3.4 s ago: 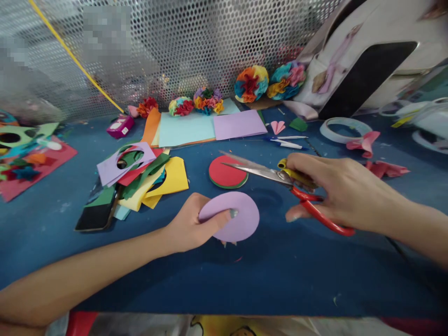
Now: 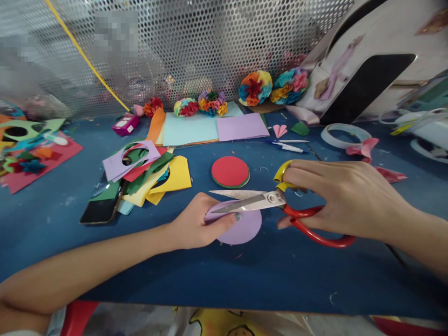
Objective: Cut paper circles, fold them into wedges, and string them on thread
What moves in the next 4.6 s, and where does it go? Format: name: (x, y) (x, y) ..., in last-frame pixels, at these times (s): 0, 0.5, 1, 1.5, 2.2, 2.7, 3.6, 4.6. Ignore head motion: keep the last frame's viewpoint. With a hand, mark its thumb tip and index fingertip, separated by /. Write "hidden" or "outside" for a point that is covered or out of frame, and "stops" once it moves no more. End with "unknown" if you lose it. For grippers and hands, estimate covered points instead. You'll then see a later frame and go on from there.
scissors with red and yellow handles: (274, 199) (273, 198) (273, 197) (304, 161) (327, 152) (360, 137) (283, 138) (273, 134)
lilac paper circle: (234, 222) (234, 221) (233, 220) (229, 210) (233, 178) (234, 170) stops
left hand: (237, 217)/(216, 229) (237, 217)/(237, 225) (237, 216)/(242, 219) (244, 211)/(236, 223) (225, 165)/(231, 159) (232, 158)/(246, 151) (230, 182)/(234, 154) (234, 187)/(236, 153)
right hand: (282, 199)/(287, 189) (275, 210)/(288, 192) (275, 209)/(291, 194) (282, 186)/(290, 187) (281, 191)/(290, 184) (300, 170)/(301, 175) (291, 151)/(285, 138) (285, 143)/(277, 131)

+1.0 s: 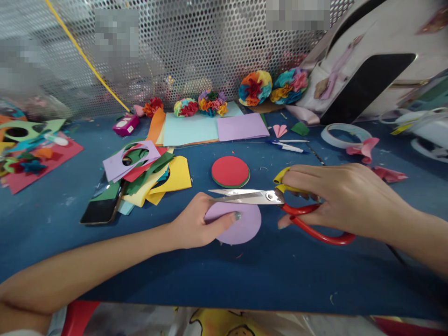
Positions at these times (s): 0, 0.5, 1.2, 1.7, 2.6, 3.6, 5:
scissors with red and yellow handles: (273, 197) (303, 161) (320, 152) (346, 138) (282, 138) (271, 135) (246, 118)
lilac paper circle: (233, 220) (229, 210) (233, 178) (234, 170) (234, 170) (234, 170) (237, 165)
left hand: (237, 216)/(242, 219) (244, 211)/(236, 223) (225, 165)/(231, 159) (232, 158)/(246, 151) (230, 182)/(234, 154) (234, 187)/(236, 153) (223, 170)/(236, 164)
right hand: (275, 209)/(291, 194) (282, 186)/(291, 187) (281, 191)/(290, 184) (300, 170)/(301, 175) (291, 151)/(285, 138) (285, 143)/(278, 131) (250, 163)/(244, 165)

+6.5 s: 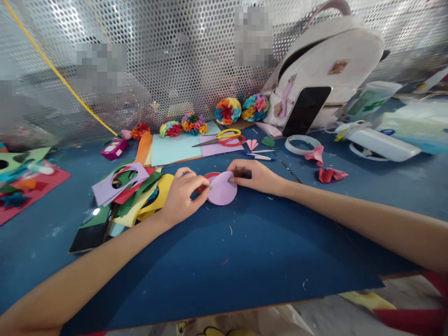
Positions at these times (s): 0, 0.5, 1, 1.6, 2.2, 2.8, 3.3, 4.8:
lilac paper circle: (223, 188) (227, 179) (229, 159) (224, 170) (214, 186) stops
lilac paper circle: (220, 194) (218, 192) (218, 192) (218, 192) (218, 192) (218, 192) (218, 192) (200, 186)
left hand: (208, 185)/(207, 192) (207, 186)/(209, 192) (223, 210)/(231, 194) (223, 202)/(218, 197) (200, 228)/(187, 211) (271, 301)/(253, 231) unknown
right hand: (229, 180)/(229, 178) (234, 177)/(238, 177) (237, 161)/(236, 160) (236, 167)/(228, 158) (272, 195)/(262, 195) (297, 205)/(283, 210) (293, 190)/(282, 195) (240, 190)/(223, 171)

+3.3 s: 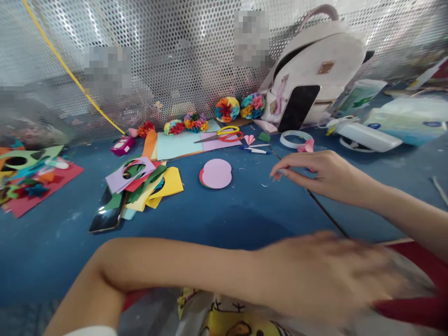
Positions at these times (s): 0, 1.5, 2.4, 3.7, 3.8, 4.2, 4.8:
lilac paper circle: (216, 180) (202, 175) (208, 176) stops
right hand: (280, 173)/(272, 179) (237, 178)/(223, 163) (257, 186)/(236, 178) (261, 177)/(241, 184) (270, 158)/(249, 180) (242, 174)/(237, 200) (244, 166)/(234, 192)

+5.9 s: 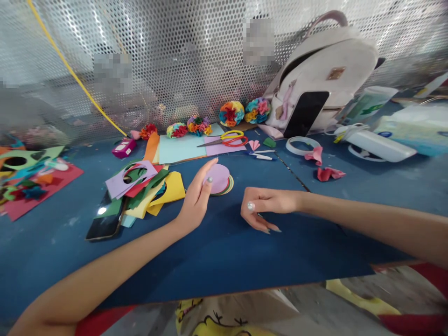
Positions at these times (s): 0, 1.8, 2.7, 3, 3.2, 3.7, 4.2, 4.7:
lilac paper circle: (216, 175) (216, 175) (214, 172) (222, 164) (233, 204) (234, 202) (231, 202) (232, 206)
left hand: (211, 178)/(219, 160) outside (224, 221)/(254, 215) (225, 230)/(242, 230) (227, 251)/(240, 251) (218, 220)/(230, 224) (216, 214)/(230, 219) (223, 234)/(235, 225)
right hand: (242, 205)/(263, 230) (253, 159)/(252, 180) (223, 180)/(213, 171) (233, 163)/(222, 163) (237, 192)/(230, 193) (242, 195)/(227, 182) (238, 202)/(239, 199) (240, 199)/(239, 195)

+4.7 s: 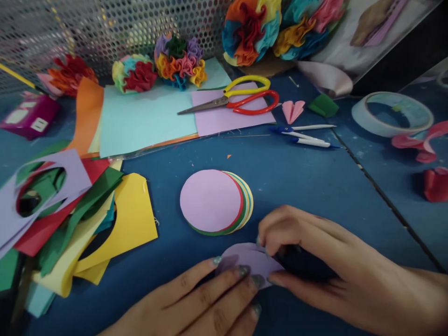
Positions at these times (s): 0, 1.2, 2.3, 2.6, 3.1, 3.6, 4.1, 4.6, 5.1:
lilac paper circle: (249, 265) (248, 263) (252, 282) (259, 278) (266, 278) (295, 309) (273, 321) (252, 287) (240, 267)
left hand: (233, 329)/(256, 312) (228, 314)/(251, 294) outside/(234, 315) outside/(250, 299) outside/(275, 283) (268, 312)/(280, 283) (239, 289)/(238, 303) (248, 325)/(232, 276) (218, 313)/(232, 292)
right hand: (271, 262)/(275, 263) (264, 269)/(265, 275) (273, 264)/(272, 278) (291, 243)/(280, 258) (309, 233)/(297, 245) (288, 259)/(264, 256) (287, 302)/(276, 302) (274, 282)/(279, 295) (263, 277)/(266, 282)

